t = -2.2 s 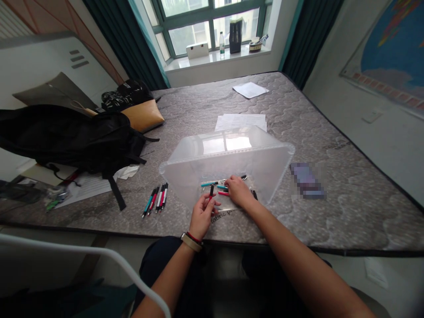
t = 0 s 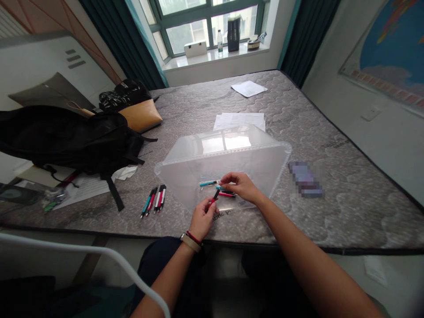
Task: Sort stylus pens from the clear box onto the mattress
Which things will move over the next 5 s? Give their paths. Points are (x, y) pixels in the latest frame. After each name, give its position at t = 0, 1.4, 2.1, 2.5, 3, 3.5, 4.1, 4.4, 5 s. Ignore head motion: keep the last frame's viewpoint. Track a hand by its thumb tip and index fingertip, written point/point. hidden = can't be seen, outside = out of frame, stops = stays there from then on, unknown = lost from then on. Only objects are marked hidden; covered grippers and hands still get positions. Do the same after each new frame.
red stylus pen with black grip: (214, 199) (214, 197) (213, 200) (222, 208) (224, 224) (230, 232) (241, 235) (245, 227) (219, 195)
right hand: (222, 187)/(221, 183) (216, 185)/(213, 187) (217, 189)/(217, 188) (228, 207)/(231, 202) (234, 224)/(235, 216) (237, 226)/(239, 224) (249, 222)/(247, 220) (252, 218)/(246, 214) (255, 212)/(247, 208)

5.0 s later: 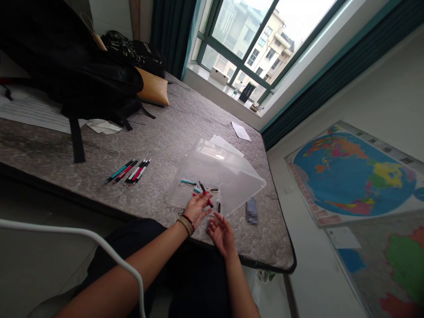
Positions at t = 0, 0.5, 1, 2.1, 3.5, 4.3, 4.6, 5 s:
red stylus pen with black grip: (206, 194) (208, 205) (216, 235) (217, 223) (209, 206) (206, 203) stops
left hand: (210, 195)/(210, 193) (219, 208)/(215, 204) (214, 225)/(221, 230) (216, 232)/(214, 229) (214, 211)/(217, 204) (209, 210)/(211, 205) (208, 209)/(211, 208) (208, 210)/(212, 210)
right hand: (223, 218)/(216, 213) (221, 218)/(215, 214) (216, 220)/(214, 214) (223, 218)/(226, 217) (210, 198)/(211, 195) (208, 190)/(204, 189) (208, 191)/(205, 190) (207, 193)/(206, 192)

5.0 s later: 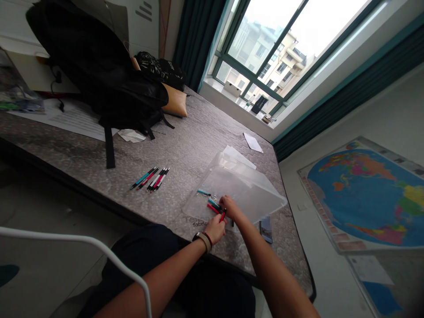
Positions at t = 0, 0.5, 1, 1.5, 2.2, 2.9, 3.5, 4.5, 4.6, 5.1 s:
left hand: (223, 223)/(227, 223) (223, 221)/(228, 221) (223, 221)/(227, 224) (224, 214)/(228, 222) (223, 217)/(226, 217) (223, 216)/(223, 220) (223, 217)/(222, 224) (225, 218)/(223, 224) (225, 215)/(224, 219) (225, 212)/(226, 213)
right hand: (221, 204)/(220, 204) (229, 205)/(226, 203) (230, 207)/(227, 205) (230, 206)/(227, 206) (230, 207)/(227, 205) (230, 209)/(227, 207) (231, 212)/(227, 209) (236, 211)/(229, 208) (236, 211)/(229, 208) (231, 212)/(226, 212)

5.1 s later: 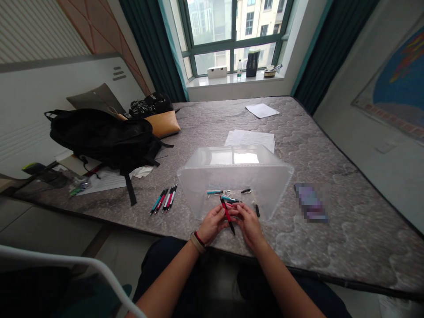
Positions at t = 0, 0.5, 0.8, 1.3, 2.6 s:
red stylus pen with black grip: (227, 216) (222, 205) (223, 207) (164, 212) (158, 201)
left hand: (226, 209)/(232, 207) (223, 207)/(223, 202) (217, 209)/(220, 206) (153, 223)/(154, 218) (155, 213)/(157, 202)

